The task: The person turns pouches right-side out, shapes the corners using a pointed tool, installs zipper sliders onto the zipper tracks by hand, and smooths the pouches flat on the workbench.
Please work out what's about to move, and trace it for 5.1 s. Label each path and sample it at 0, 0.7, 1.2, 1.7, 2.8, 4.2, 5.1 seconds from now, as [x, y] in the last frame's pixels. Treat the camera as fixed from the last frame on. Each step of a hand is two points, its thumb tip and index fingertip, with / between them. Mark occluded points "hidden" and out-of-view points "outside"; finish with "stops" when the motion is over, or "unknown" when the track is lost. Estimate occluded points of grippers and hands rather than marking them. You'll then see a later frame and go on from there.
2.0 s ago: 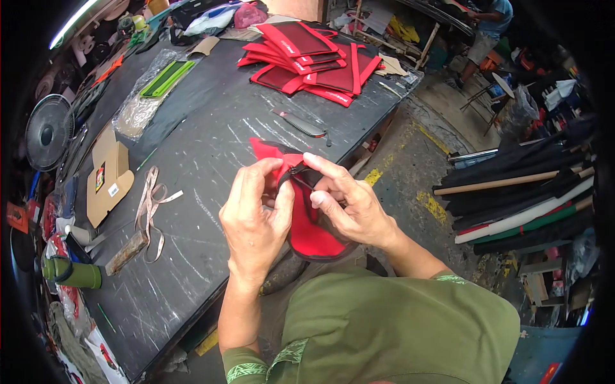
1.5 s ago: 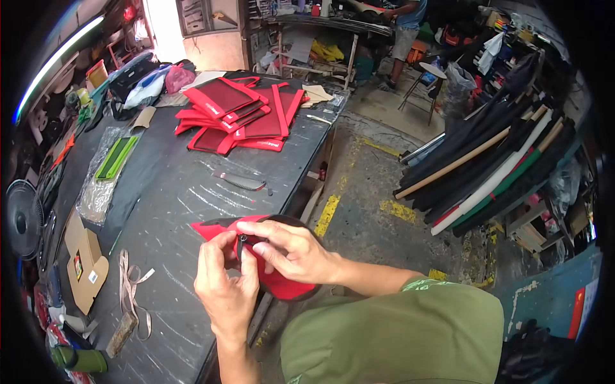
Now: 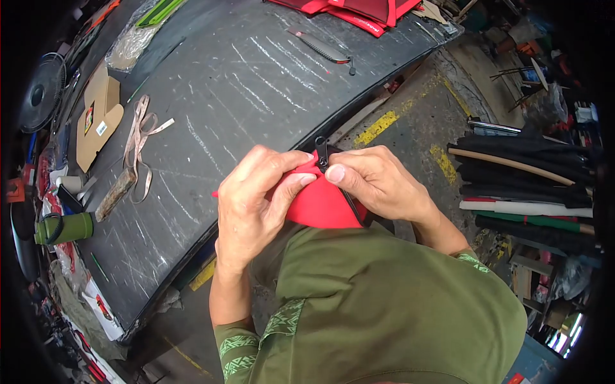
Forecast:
red zippered pouch with mesh front: [312, 197] [311, 203] [307, 201] [271, 177] [281, 190] [242, 196] [225, 194]
pointed awl with blue handle: hidden hidden hidden [269, 118] [254, 142] hidden hidden
left hand: [308, 178]/[302, 158] [317, 192]/[305, 168] [300, 195]/[287, 173] [245, 138]/[234, 115] [236, 148]/[228, 133] [242, 183]/[228, 174] [251, 206]/[244, 199]
right hand: [328, 171]/[349, 178] [318, 181]/[325, 190] [317, 194]/[321, 201] [258, 137]/[264, 126] [263, 149]/[254, 139] [255, 174]/[239, 144] [260, 180]/[238, 163]

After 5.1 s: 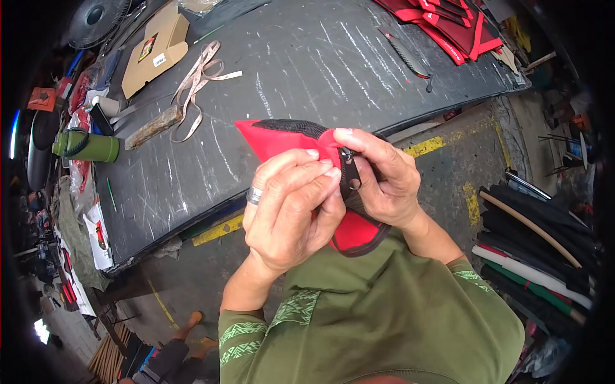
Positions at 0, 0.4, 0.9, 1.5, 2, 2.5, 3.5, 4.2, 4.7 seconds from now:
red zippered pouch with mesh front: [307, 158] [332, 196] [323, 207] [324, 205] [318, 212] [310, 204] [310, 220] [307, 216] [290, 184]
left hand: [328, 179]/[331, 170] [336, 168]/[326, 138] [324, 176]/[313, 150] [322, 179]/[310, 159] [314, 181]/[303, 159] [310, 188]/[299, 167] [307, 194]/[299, 182] [308, 189]/[296, 177] [236, 141]/[237, 134]
right hand: [345, 158]/[336, 133] [353, 165]/[348, 129] [342, 177]/[336, 136] [345, 170]/[327, 133] [332, 180]/[316, 149] [326, 184]/[315, 157] [319, 200]/[315, 181] [321, 193]/[315, 175] [362, 80]/[355, 71]

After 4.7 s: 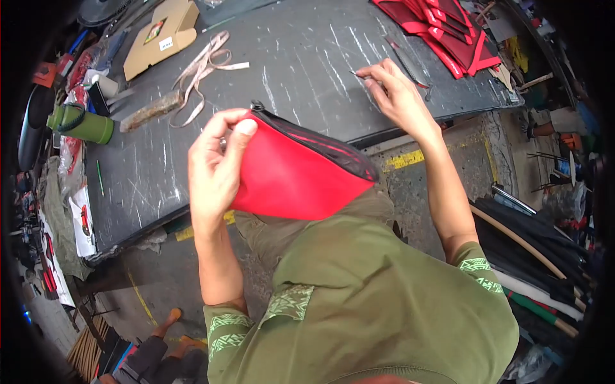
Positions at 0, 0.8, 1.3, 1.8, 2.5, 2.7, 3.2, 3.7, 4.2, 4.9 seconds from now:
red zippered pouch with mesh front: [298, 171] [290, 117] [285, 121] [284, 122] [295, 116] [294, 114] [286, 118] [280, 109] [326, 176] [335, 187]
pointed awl with blue handle: [361, 77] [369, 54] [369, 54] [369, 54] [369, 54] [369, 54] [360, 65] [345, 78] [304, 119] [332, 167]
left hand: [249, 122]/[249, 117] [269, 103]/[244, 86] unknown
right hand: [370, 82]/[364, 73] [321, 76]/[325, 67] [295, 118]/[303, 82] [293, 118]/[304, 81] [350, 148]/[343, 133] [365, 74]/[359, 64] [368, 66]/[366, 60] [355, 94]/[358, 57] [326, 134]/[335, 118] [355, 172]/[349, 163]

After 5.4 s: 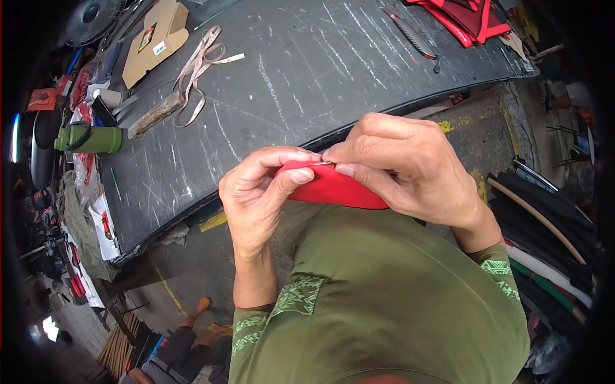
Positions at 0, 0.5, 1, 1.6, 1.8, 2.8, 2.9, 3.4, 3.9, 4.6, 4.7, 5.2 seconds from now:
red zippered pouch with mesh front: [332, 187] [329, 185] [189, 39] [290, 107] [288, 107] [297, 105] [296, 104] [298, 103] [297, 104] [297, 107] [297, 107] [305, 109]
pointed awl with blue handle: [325, 163] [328, 159] [368, 138] [391, 126] [380, 121] [376, 138] [375, 136] [371, 138] [368, 137] [368, 137] [370, 136] [381, 138]
left hand: [310, 173]/[304, 154] [297, 165]/[293, 155] [133, 60]/[122, 56] [345, 117]/[348, 100] [344, 117]/[346, 98] [331, 141]/[339, 153] [332, 137]/[342, 149] [331, 140]/[339, 145] [330, 142]/[339, 150] [335, 150]/[340, 153] [337, 150]/[341, 153] [354, 141]/[362, 144]
right hand: [351, 167]/[338, 157] [359, 164]/[349, 154] [410, 139]/[403, 137] [371, 123]/[370, 127] [358, 123]/[358, 127] [359, 138]/[354, 144] [357, 138]/[351, 143] [353, 139]/[346, 148] [348, 144]/[345, 148] [351, 146]/[350, 152] [351, 144]/[350, 150] [367, 136]/[364, 138]

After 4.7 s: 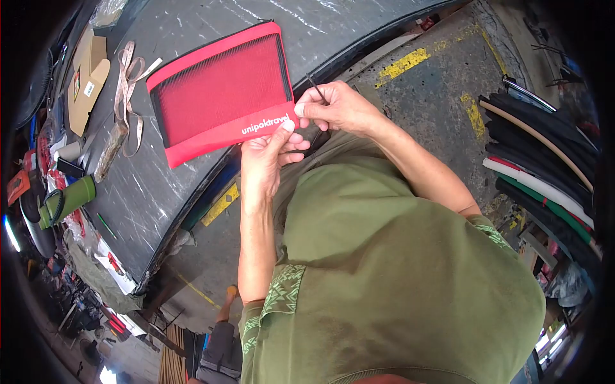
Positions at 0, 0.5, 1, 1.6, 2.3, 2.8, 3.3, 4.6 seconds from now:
red zippered pouch with mesh front: [223, 94] [227, 97] [244, 104] [287, 138] [161, 67] [219, 59] [219, 66] [218, 73]
pointed awl with blue handle: [321, 94] [332, 94] [357, 80] [402, 145] [304, 24] [307, 76] [299, 76] [302, 74]
left hand: [285, 123]/[293, 123] [298, 109]/[311, 108] [316, 72]/[320, 53] [297, 150]/[296, 130] [203, 102]/[207, 77] [283, 85]/[275, 75] [274, 82]/[273, 74] [273, 90]/[284, 73]
right hand: [298, 112]/[299, 119] [309, 100]/[308, 102] [335, 82]/[339, 70] [334, 138]/[340, 115] [305, 46]/[292, 41] [321, 77]/[322, 70] [312, 77]/[310, 69] [315, 75]/[313, 70]

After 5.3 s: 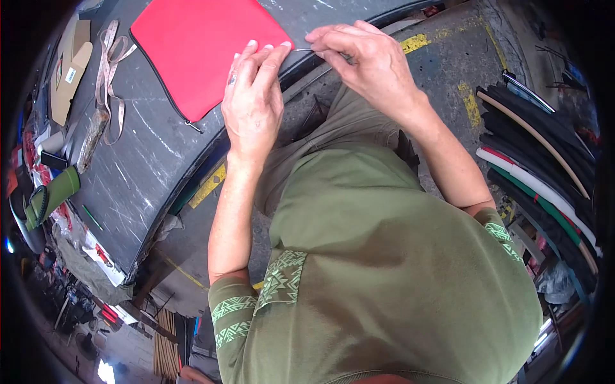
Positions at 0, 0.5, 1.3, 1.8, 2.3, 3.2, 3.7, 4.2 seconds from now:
red zippered pouch with mesh front: [207, 52] [207, 44] [212, 53] [214, 53] [210, 39] stops
pointed awl with blue handle: [307, 49] hidden hidden hidden hidden hidden hidden outside
left hand: [271, 70]/[286, 46] [286, 76]/[287, 53] [298, 73]/[292, 48] [296, 73]/[291, 50] [278, 71]/[250, 46] unknown
right hand: [324, 48]/[322, 44] [278, 34]/[259, 20] [399, 338]/[387, 349] [396, 275]/[376, 295] outside unknown

